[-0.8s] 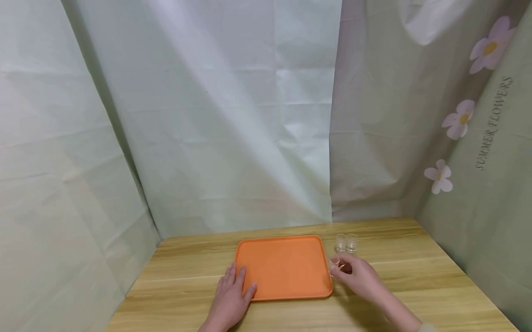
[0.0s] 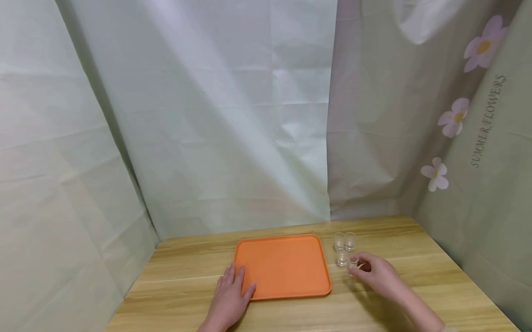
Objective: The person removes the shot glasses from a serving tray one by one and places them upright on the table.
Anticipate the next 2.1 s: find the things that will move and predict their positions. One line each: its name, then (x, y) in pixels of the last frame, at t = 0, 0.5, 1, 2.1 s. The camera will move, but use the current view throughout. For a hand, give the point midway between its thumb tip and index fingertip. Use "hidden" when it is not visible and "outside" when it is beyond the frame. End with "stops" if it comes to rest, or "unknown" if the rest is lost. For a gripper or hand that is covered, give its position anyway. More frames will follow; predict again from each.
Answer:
clear shot glass: (353, 266) (362, 259) (357, 256) (355, 255)
right hand: (340, 267) (350, 259) (346, 257) (350, 259)

